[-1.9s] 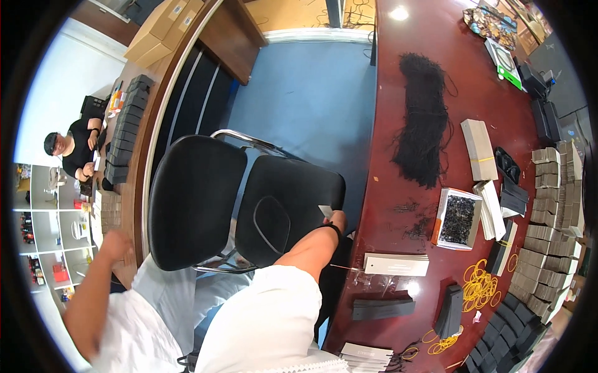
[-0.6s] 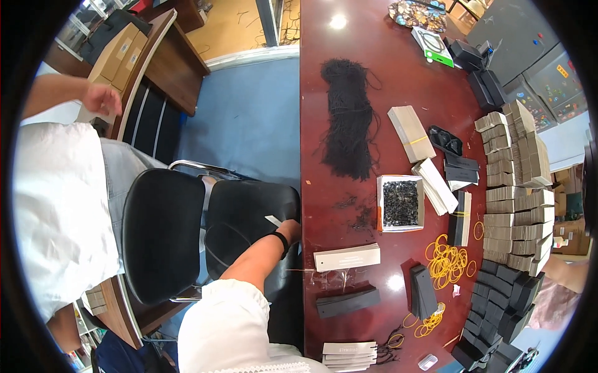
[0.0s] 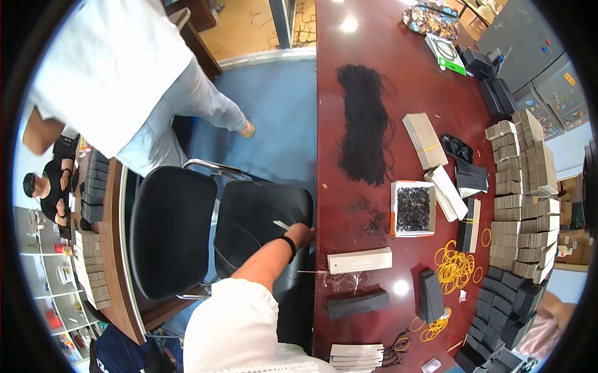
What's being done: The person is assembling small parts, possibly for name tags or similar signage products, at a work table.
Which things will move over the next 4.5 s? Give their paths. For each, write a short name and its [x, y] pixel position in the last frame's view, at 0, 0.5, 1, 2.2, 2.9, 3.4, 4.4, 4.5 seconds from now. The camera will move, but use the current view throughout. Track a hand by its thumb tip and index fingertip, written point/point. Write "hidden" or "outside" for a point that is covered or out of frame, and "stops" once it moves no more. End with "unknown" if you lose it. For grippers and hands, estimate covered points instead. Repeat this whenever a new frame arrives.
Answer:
black office chair: [216, 231] [216, 231] [216, 231] [216, 231] [216, 231] [216, 231] [235, 249] [238, 251]
beige paper tag: [281, 225] [260, 242] hidden hidden hidden hidden hidden hidden
black paper tag: hidden hidden hidden outside outside [351, 372] outside outside
left hand: [307, 238]/[312, 234] [291, 242]/[304, 229] [236, 225]/[236, 207] [249, 300]/[248, 298] [266, 313]/[258, 312] [254, 346]/[254, 340] [190, 284]/[190, 276] [194, 287]/[196, 280]
right hand: outside outside outside outside [362, 369]/[363, 368] [369, 368]/[370, 366] stops

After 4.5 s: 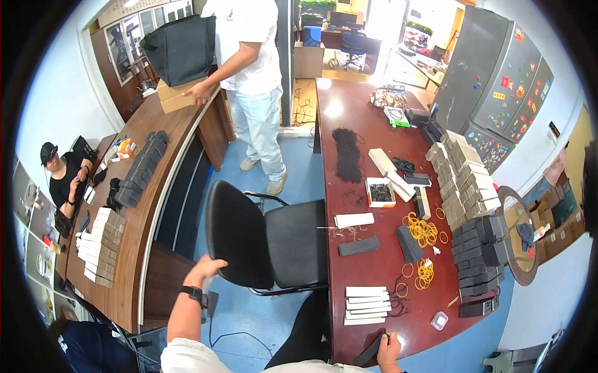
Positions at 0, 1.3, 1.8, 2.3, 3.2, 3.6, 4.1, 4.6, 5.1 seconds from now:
black office chair: [265, 239] [299, 237] [299, 237] [299, 237] [287, 237] [259, 239] [217, 239] [222, 238] [229, 239]
beige paper tag: hidden hidden hidden hidden [227, 246] [196, 246] hidden hidden hidden
black paper tag: [371, 350] [361, 349] [357, 328] [357, 333] [366, 358] [336, 359] [314, 332] [345, 332] [363, 334]
left hand: [225, 263]/[224, 262] [280, 299]/[271, 298] [296, 267]/[288, 264] [278, 245]/[270, 242] [250, 227]/[246, 226] [217, 227]/[215, 223] [170, 230]/[168, 226] [167, 221]/[164, 217] [196, 192]/[195, 184]
right hand: [384, 335]/[385, 339] [379, 342]/[374, 343] [379, 326]/[375, 328] [377, 330]/[376, 331] [392, 354]/[385, 355] [366, 357]/[357, 356] [341, 324]/[334, 326] [371, 323]/[366, 326] [385, 338]/[383, 338]

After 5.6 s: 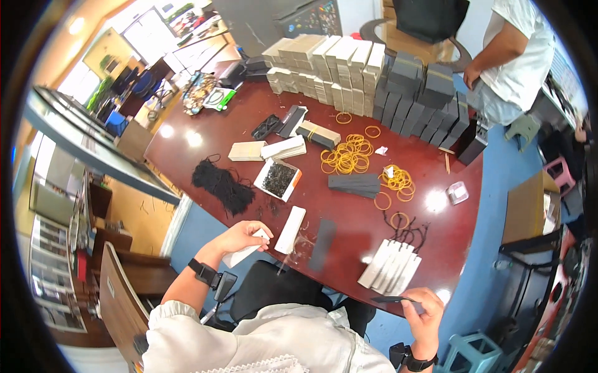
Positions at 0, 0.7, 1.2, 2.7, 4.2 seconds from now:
beige paper tag: [243, 252] [239, 262] [252, 269] [290, 261] [287, 267]
black paper tag: [392, 299] [271, 287] [286, 279] hidden hidden
left hand: [267, 242]/[270, 239] [242, 258]/[250, 255] [255, 266]/[262, 266] [291, 267]/[296, 263] [233, 308]/[225, 303]
right hand: [403, 300]/[405, 297] [274, 286]/[277, 283] [292, 278]/[292, 273] [314, 295]/[315, 292] [341, 341]/[343, 338]

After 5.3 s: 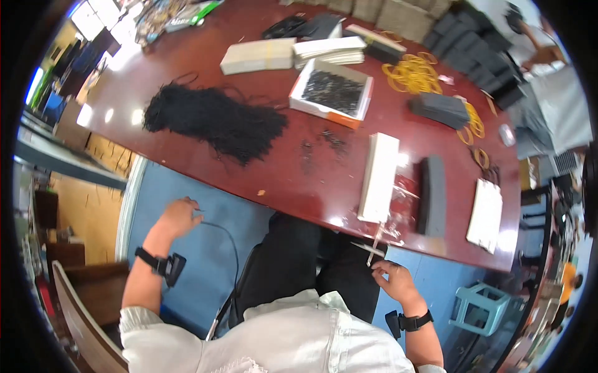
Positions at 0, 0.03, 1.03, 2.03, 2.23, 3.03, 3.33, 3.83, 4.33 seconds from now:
black string: hidden hidden [341, 269] [357, 286] [354, 283] [360, 281] [362, 280] [359, 280] [356, 279]
left hand: [204, 220]/[198, 211] [208, 221]/[205, 214] [293, 239]/[303, 239] [345, 282]/[355, 280] [344, 282]/[353, 278] [350, 284]/[351, 279] [350, 287]/[356, 278] [358, 294]/[362, 289] [328, 201]/[323, 193]
right hand: [376, 277]/[376, 273] [375, 278]/[374, 273] [371, 288]/[365, 284] [363, 290]/[365, 284] [357, 286]/[362, 279] [355, 286]/[355, 279] [372, 284]/[368, 280] [363, 293]/[366, 259] [362, 282]/[359, 278]

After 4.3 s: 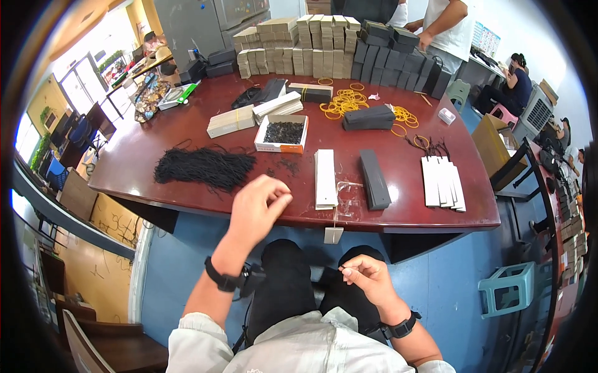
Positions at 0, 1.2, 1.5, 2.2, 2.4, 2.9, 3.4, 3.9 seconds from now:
left hand: [292, 204]/[287, 199] [337, 269]/[334, 266] [338, 272]/[336, 268] [333, 266]/[328, 264] [333, 270]/[328, 267] [333, 272]/[337, 267] [327, 270]/[332, 267] [332, 288]/[333, 285]
right hand: [344, 271]/[341, 269] [345, 266]/[342, 263] [347, 264]/[345, 261] [341, 267]/[339, 267] [340, 267]/[338, 266] [338, 274]/[333, 272] [331, 283]/[327, 280] [334, 280]/[337, 274]

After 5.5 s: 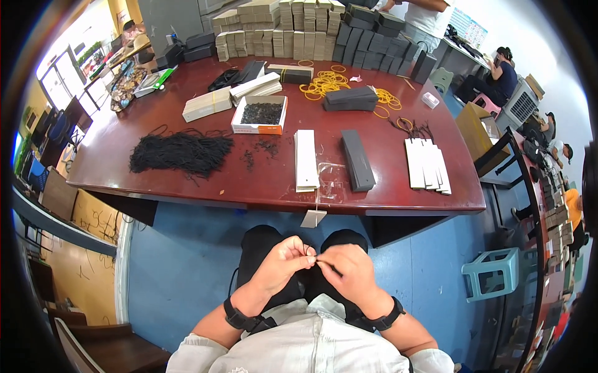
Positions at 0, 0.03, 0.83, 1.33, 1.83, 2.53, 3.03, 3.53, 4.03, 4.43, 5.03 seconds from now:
beige paper tag: [313, 218] [313, 218] [313, 218] [313, 218] [313, 218] [313, 218] [311, 234] [314, 249] [318, 266] [316, 254] [316, 277]
black paper tag: hidden hidden hidden hidden hidden hidden hidden hidden [320, 253] [313, 241] [325, 264]
black string: [308, 252] [308, 252] [308, 251] [304, 251] [317, 252] [311, 241] [314, 254] [320, 259] [311, 250] [301, 230] [312, 245]
small black plastic fastener: hidden hidden [318, 262] [326, 260] [346, 258] hidden hidden hidden hidden hidden hidden
left hand: [312, 258]/[305, 255] [312, 258]/[304, 255] [316, 264]/[308, 261] [307, 262]/[301, 256] [282, 234]/[284, 242] [302, 224]/[300, 215] [302, 229]/[301, 223] [308, 254]/[306, 248] [300, 225]/[303, 236] [297, 226]/[305, 222] [311, 256]/[312, 256]
right hand: [322, 264]/[322, 258] [321, 263]/[322, 256] [322, 260]/[320, 262] [329, 257]/[329, 257] [347, 260]/[348, 262] [329, 268]/[330, 271] [328, 270]/[327, 276] [329, 269]/[328, 277] [328, 271]/[329, 276] [326, 253]/[322, 259] [320, 272]/[310, 248]

